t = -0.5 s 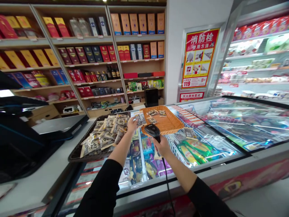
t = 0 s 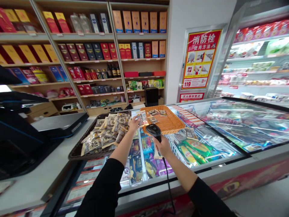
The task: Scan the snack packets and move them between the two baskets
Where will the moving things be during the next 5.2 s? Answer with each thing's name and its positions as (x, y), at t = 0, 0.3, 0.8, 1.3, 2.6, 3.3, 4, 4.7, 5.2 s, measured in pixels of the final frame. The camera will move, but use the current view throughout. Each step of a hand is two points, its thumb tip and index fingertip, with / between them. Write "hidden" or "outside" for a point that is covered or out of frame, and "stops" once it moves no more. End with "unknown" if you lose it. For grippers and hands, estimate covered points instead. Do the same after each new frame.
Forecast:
black handheld barcode scanner: (155, 133) (156, 133) (156, 134) (170, 125) (159, 130) (154, 134) (157, 133) (169, 127) (176, 124)
clear and tan snack packet: (141, 119) (141, 118) (106, 126) hidden hidden hidden hidden hidden hidden
clear and tan snack packet: (153, 120) (153, 120) (153, 120) (153, 120) (140, 119) (136, 118) (132, 115) hidden hidden
left hand: (141, 118)/(140, 117) (139, 119)/(139, 116) (109, 131)/(116, 124) (145, 121)/(149, 118) (140, 118)/(137, 122) (139, 119)/(136, 119) (130, 119)/(133, 113) (137, 115)/(139, 111) unknown
right hand: (153, 137)/(154, 141) (154, 137)/(155, 140) (155, 137)/(156, 142) (167, 126)/(169, 132) (157, 133)/(156, 137) (152, 139)/(153, 143) (154, 137)/(155, 142) (166, 128)/(167, 132) (174, 123)/(174, 129)

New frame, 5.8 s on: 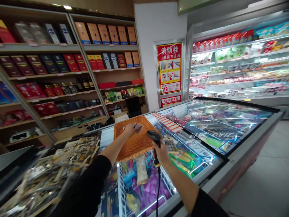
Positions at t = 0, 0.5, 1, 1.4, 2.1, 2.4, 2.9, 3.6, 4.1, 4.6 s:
black handheld barcode scanner: (144, 149) (134, 157) (126, 165) (126, 166) (135, 160) (137, 159) (152, 143) (152, 141) (151, 146) (125, 164)
clear and tan snack packet: (138, 128) (111, 148) (108, 151) (109, 151) (64, 163) hidden hidden hidden hidden hidden
clear and tan snack packet: hidden (130, 129) (130, 129) (130, 129) (130, 129) (130, 129) (130, 129) (135, 132) (123, 138) (109, 143)
left hand: (138, 129)/(138, 128) (108, 145)/(107, 143) (108, 143)/(108, 139) (108, 143)/(108, 139) (76, 163)/(85, 155) (74, 154)/(79, 147) (128, 133)/(130, 129) (133, 136)/(137, 132) (120, 140)/(123, 140) (109, 143)/(111, 144)

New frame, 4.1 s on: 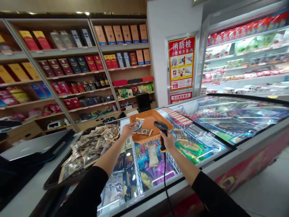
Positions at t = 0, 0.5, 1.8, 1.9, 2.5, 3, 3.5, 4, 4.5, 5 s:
black handheld barcode scanner: (162, 130) (142, 141) (146, 141) (147, 141) (163, 131) (152, 136) (145, 141) stops
clear and tan snack packet: (138, 125) (127, 128) (92, 138) hidden hidden hidden hidden hidden hidden hidden
clear and tan snack packet: (145, 131) hidden hidden hidden hidden (135, 126) (130, 129) (130, 129) (127, 125) (90, 146)
left hand: (137, 125)/(138, 126) (128, 127)/(129, 128) (91, 145)/(98, 138) (92, 144)/(100, 136) unknown
right hand: (159, 130)/(160, 134) (141, 146)/(143, 150) (144, 144)/(147, 149) (145, 143)/(148, 148) (160, 132)/(161, 138) (151, 138)/(151, 141) (144, 146)/(147, 150) (144, 146)/(148, 151) (146, 145)/(148, 148) (145, 146)/(148, 151)

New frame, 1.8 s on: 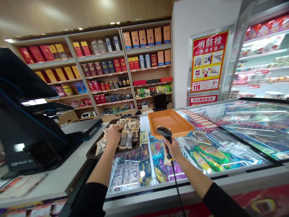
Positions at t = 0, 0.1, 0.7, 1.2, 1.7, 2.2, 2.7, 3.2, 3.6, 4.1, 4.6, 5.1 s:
black handheld barcode scanner: (166, 136) (166, 136) (183, 130) (172, 132) (165, 136) (165, 136) (167, 136) (166, 136) (185, 127) (218, 132) (220, 132) (181, 127)
clear and tan snack packet: hidden hidden hidden (154, 121) (150, 123) (150, 123) (149, 119) (119, 131) hidden hidden hidden hidden
clear and tan snack packet: (202, 137) (202, 137) (202, 137) (202, 137) (202, 137) (202, 137) (202, 137) (202, 137) (202, 137) (203, 136) (203, 136) (160, 118)
right hand: (164, 138)/(165, 144) (165, 137)/(166, 143) (180, 130)/(181, 136) (170, 134)/(170, 137) (163, 140)/(166, 145) (163, 140)/(166, 146) (165, 139)/(167, 143) (164, 140)/(167, 146) (182, 128)/(182, 133) (215, 131)/(213, 135) (218, 132)/(216, 135) (178, 129)/(178, 134)

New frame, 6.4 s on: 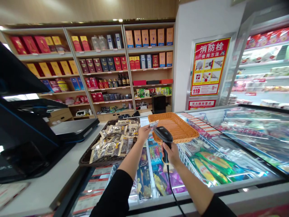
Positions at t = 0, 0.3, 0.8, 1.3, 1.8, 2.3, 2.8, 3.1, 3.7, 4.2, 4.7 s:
black handheld barcode scanner: (164, 138) (167, 138) (171, 138) (173, 138) (180, 135) (179, 135) (178, 135) (174, 136) (175, 136) (169, 137) (174, 136)
clear and tan snack packet: (153, 125) (152, 125) (122, 126) hidden hidden hidden hidden hidden hidden hidden hidden
clear and tan snack packet: hidden hidden hidden hidden hidden (137, 126) (149, 123) (152, 125) (152, 121) (154, 123) hidden
left hand: (154, 128)/(154, 125) (151, 128)/(152, 125) (124, 131)/(131, 125) (141, 134)/(146, 129) (157, 136)/(160, 136) (136, 132)/(137, 125) (147, 122)/(147, 122) (151, 125)/(150, 125) (150, 125)/(147, 125) (153, 127)/(150, 127) unknown
right hand: (163, 142)/(163, 151) (164, 142)/(164, 147) (168, 141)/(168, 145) (171, 139)/(170, 141) (178, 135)/(177, 138) (178, 136)/(175, 138) (176, 138)/(174, 139) (173, 140)/(173, 146) (173, 140)/(171, 141) (168, 142)/(166, 146) (173, 139)/(170, 143)

